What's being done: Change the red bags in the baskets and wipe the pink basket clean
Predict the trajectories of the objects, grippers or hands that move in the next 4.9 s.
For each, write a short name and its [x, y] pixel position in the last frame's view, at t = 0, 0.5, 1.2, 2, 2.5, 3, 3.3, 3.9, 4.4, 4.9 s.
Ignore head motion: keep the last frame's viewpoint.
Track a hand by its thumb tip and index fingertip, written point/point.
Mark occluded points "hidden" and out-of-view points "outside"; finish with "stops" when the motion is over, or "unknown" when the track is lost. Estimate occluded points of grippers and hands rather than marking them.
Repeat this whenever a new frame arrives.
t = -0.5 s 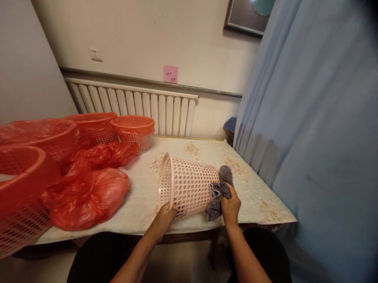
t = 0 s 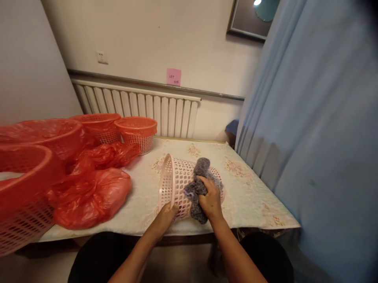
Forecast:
pink perforated plastic basket: [189, 187] [191, 184] [188, 184] [191, 188] [190, 187] [192, 187] [192, 186] [189, 183] [186, 179] [183, 176]
gray cleaning cloth: [201, 187] [185, 189] [221, 191] [198, 190] [215, 190] [185, 191] [186, 191] [212, 188] [201, 182] [186, 174]
left hand: [179, 201]/[189, 201] [175, 192]/[184, 196] [177, 197]/[187, 201] [178, 184]/[188, 193] [178, 182]/[188, 191] [176, 176]/[186, 182] [177, 192]/[184, 199] [174, 196]/[186, 203] [173, 185]/[185, 191] [172, 203]/[179, 198]
right hand: [203, 195]/[197, 177] [185, 209]/[176, 188] [224, 197]/[223, 182] [203, 197]/[196, 181] [218, 194]/[217, 178] [182, 213]/[176, 189] [183, 212]/[177, 190] [214, 196]/[210, 181] [202, 191]/[198, 174] [189, 179]/[182, 165]

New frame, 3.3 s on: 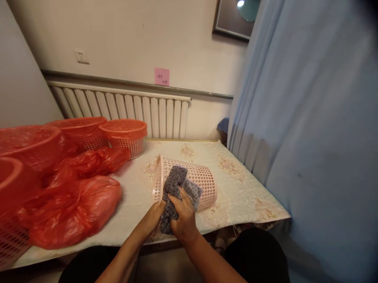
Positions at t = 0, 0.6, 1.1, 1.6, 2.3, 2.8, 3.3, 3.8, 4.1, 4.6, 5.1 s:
pink perforated plastic basket: [184, 189] [181, 186] [178, 183] [175, 179] [167, 175] stops
gray cleaning cloth: [178, 195] [205, 189] [194, 184] [178, 177] [169, 165] [163, 172] [200, 179] [164, 175] [173, 177] [197, 182] [160, 174]
left hand: [168, 198]/[176, 203] [166, 201]/[179, 207] [165, 190]/[178, 195] [165, 208]/[172, 202] [154, 200]/[157, 206] [150, 198]/[156, 200] [151, 198]/[154, 204] [150, 197]/[157, 197] [151, 198]/[157, 201] [156, 202]/[161, 198] [148, 197]/[154, 199]
right hand: [176, 217]/[168, 195] [208, 197]/[203, 182] [195, 193]/[190, 175] [181, 182]/[173, 167] [171, 162]/[164, 151] [166, 181]/[158, 163] [204, 179]/[203, 167] [166, 188]/[160, 169] [177, 184]/[170, 171] [199, 182]/[202, 171] [164, 185]/[156, 169]

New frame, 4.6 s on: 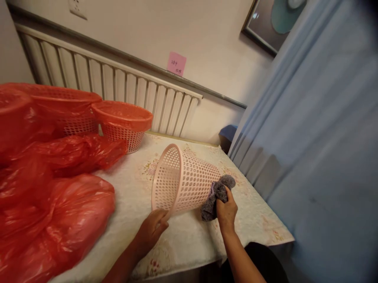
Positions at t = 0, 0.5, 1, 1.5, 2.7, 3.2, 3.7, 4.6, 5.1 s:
pink perforated plastic basket: [185, 182] [185, 186] [183, 179] [180, 181] [178, 181] [177, 177] [177, 179] [176, 178] [176, 176]
gray cleaning cloth: [217, 197] [182, 186] [215, 198] [183, 182] [180, 181] [211, 191] [176, 182] [187, 185] [204, 186]
left hand: [167, 220]/[170, 213] [159, 214]/[162, 215] [166, 220]/[168, 212] [160, 214]/[159, 220] [157, 212]/[158, 217] [160, 214]/[162, 214] [156, 211]/[158, 211] [158, 213]/[159, 214] [159, 211]/[156, 218]
right hand: [220, 198]/[222, 184] [185, 201]/[178, 178] [220, 196]/[222, 184] [184, 202]/[176, 183] [184, 197]/[176, 179] [215, 189]/[216, 178] [175, 201]/[168, 181] [187, 199]/[185, 179] [207, 195]/[207, 179]

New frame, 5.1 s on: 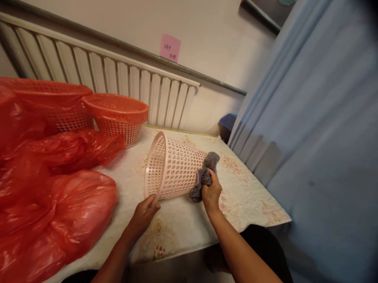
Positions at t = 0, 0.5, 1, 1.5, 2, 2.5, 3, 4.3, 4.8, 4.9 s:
pink perforated plastic basket: [175, 167] [174, 168] [176, 174] [193, 185] [200, 197] [206, 199] [195, 206] [186, 194] stops
gray cleaning cloth: [204, 176] [180, 181] [203, 184] [205, 203] [220, 197] [202, 217] [231, 210] [219, 180] [218, 198] [217, 202]
left hand: [160, 202]/[158, 208] [159, 204]/[159, 207] [162, 209]/[163, 211] [187, 216]/[185, 210] [188, 214]/[184, 212] [189, 214]/[182, 218] [166, 210]/[158, 219] [161, 187]/[152, 191] [155, 189]/[150, 197] [155, 189]/[150, 198]
right hand: [207, 184]/[207, 169] [179, 202]/[176, 181] [205, 198]/[202, 180] [204, 228]/[201, 200] [222, 212]/[219, 190] [207, 248]/[200, 219] [237, 217]/[236, 194] [218, 167]/[214, 167] unknown

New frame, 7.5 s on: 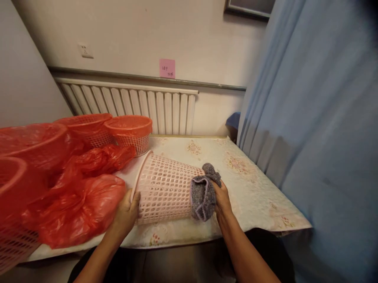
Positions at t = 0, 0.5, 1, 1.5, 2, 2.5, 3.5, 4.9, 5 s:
pink perforated plastic basket: [168, 189] [170, 187] [168, 186] [169, 187] [170, 187] [174, 191] hidden [188, 202] [188, 201]
gray cleaning cloth: [204, 193] [203, 200] [202, 207] [203, 174] [207, 193] [211, 216] [205, 219] [215, 189] [220, 195]
left hand: [140, 192]/[139, 198] [141, 192]/[140, 199] [141, 194]/[140, 200] [140, 195]/[140, 203] [139, 198]/[140, 206] [144, 206]/[145, 213] unknown

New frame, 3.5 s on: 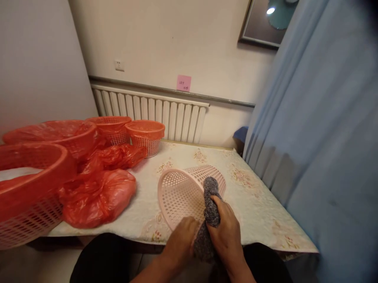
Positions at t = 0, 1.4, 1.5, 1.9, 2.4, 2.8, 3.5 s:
pink perforated plastic basket: hidden [193, 201] [194, 200] [188, 201] [182, 198] stops
gray cleaning cloth: [208, 216] [219, 193] [223, 200] [217, 207] [194, 181] [208, 194] [199, 178]
right hand: [213, 215]/[210, 196] [227, 197]/[222, 185] [231, 203]/[230, 193] [225, 201]/[226, 194] [198, 184]/[190, 178] [215, 196]/[216, 187] [204, 182]/[198, 175]

